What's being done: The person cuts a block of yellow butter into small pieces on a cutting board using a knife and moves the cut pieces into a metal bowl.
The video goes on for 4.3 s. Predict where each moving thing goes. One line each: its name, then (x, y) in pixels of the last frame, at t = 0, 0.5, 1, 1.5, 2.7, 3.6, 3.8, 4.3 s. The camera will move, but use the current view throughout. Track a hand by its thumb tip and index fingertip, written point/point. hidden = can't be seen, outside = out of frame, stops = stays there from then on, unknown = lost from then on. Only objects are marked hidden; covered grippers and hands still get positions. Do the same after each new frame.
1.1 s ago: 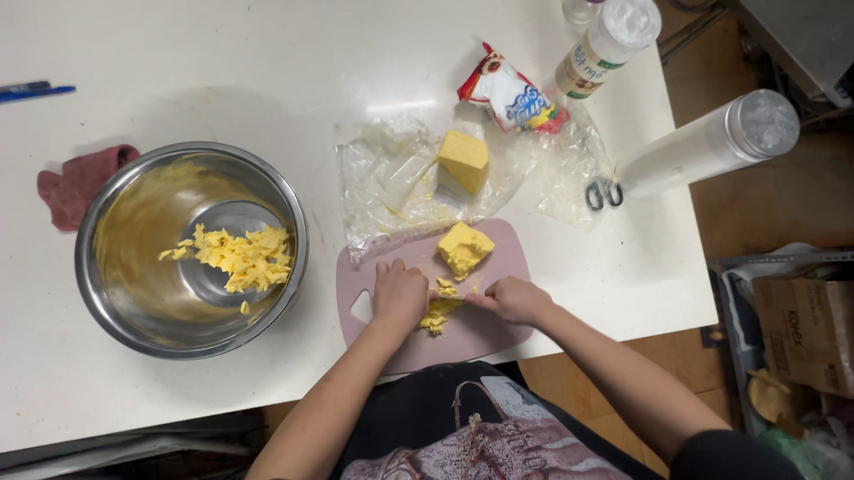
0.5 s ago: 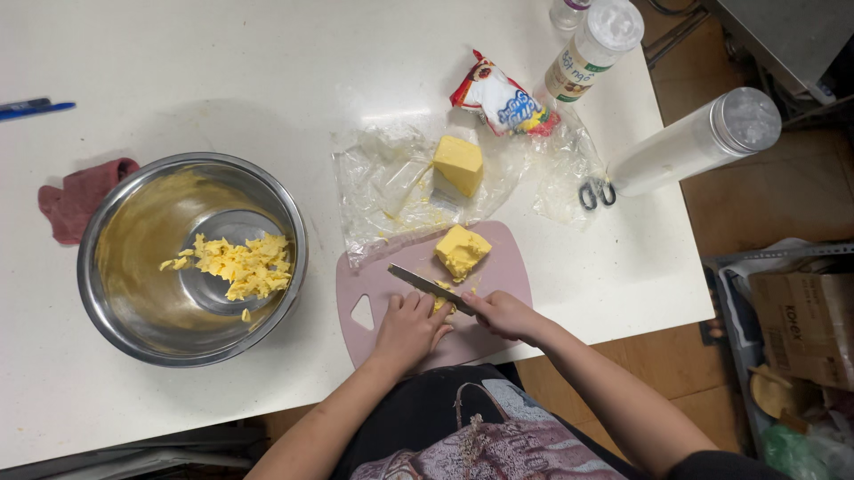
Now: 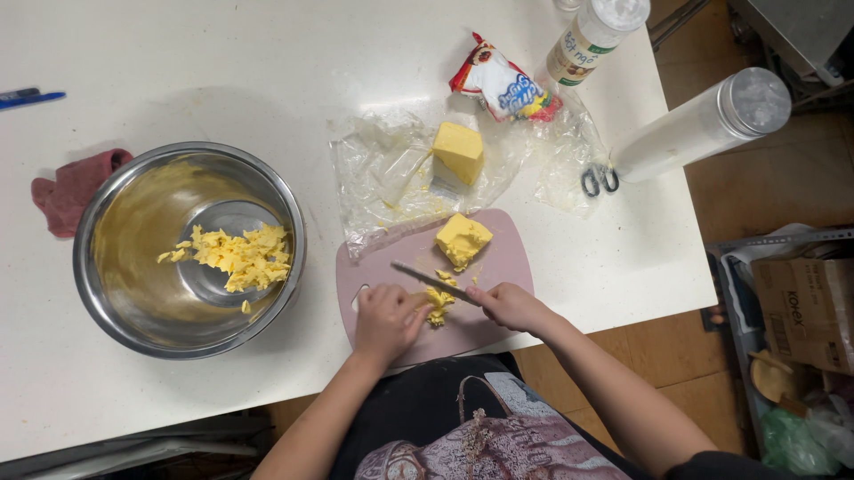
wide-bladed knife with wooden handle: (454, 292) (449, 311) (450, 309) (450, 320) (453, 303) (464, 290) (460, 291) (444, 310)
left hand: (429, 311)/(425, 301) (423, 308)/(413, 306) (426, 307)/(416, 305) (430, 318)/(414, 317) (441, 300)/(427, 297) (460, 290)/(447, 279) (460, 289)/(446, 283) (439, 312)/(427, 306)
right hand: (469, 289)/(496, 321) (458, 316)/(486, 329) (461, 313)/(487, 326) (460, 322)/(487, 331) (458, 308)/(483, 323) (467, 294)/(485, 313) (468, 294)/(489, 316) (447, 315)/(474, 326)

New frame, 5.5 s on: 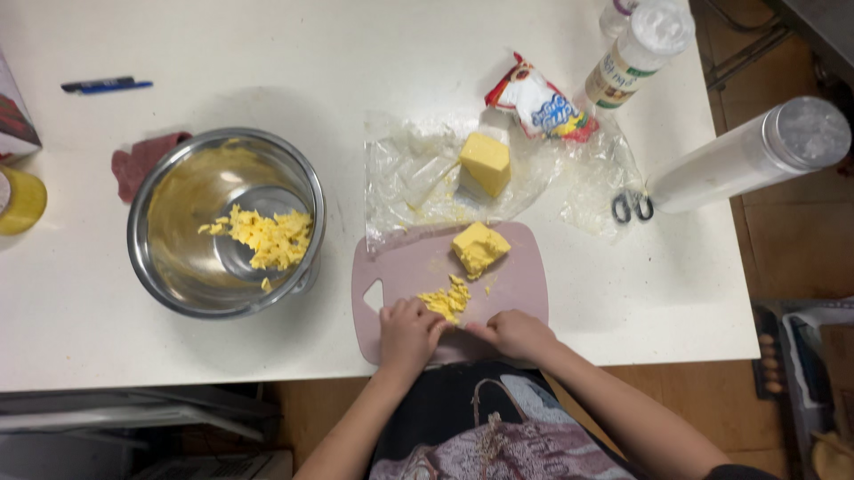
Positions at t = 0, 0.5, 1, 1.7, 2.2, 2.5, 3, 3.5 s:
wide-bladed knife with wooden handle: (462, 327) (501, 299) (477, 323) (397, 246) (350, 238) (442, 242) (508, 332) (470, 330)
small heap of chopped yellow butter: (446, 301) (447, 295) (437, 286) (346, 209) (289, 219) hidden hidden hidden
left hand: (448, 327)/(439, 322) (444, 302)/(424, 281) (443, 281)/(426, 262) (389, 222)/(336, 176) (284, 191)/(262, 153) (291, 205)/(272, 184) (437, 321)/(428, 283) (439, 325)/(421, 275)
right hand: (471, 329)/(495, 341) (517, 303)/(533, 339) (489, 314)/(499, 355) (416, 237)/(417, 288) (367, 223)/(373, 273) (461, 236)/(453, 283) (522, 335)/(525, 369) (484, 328)/(486, 366)

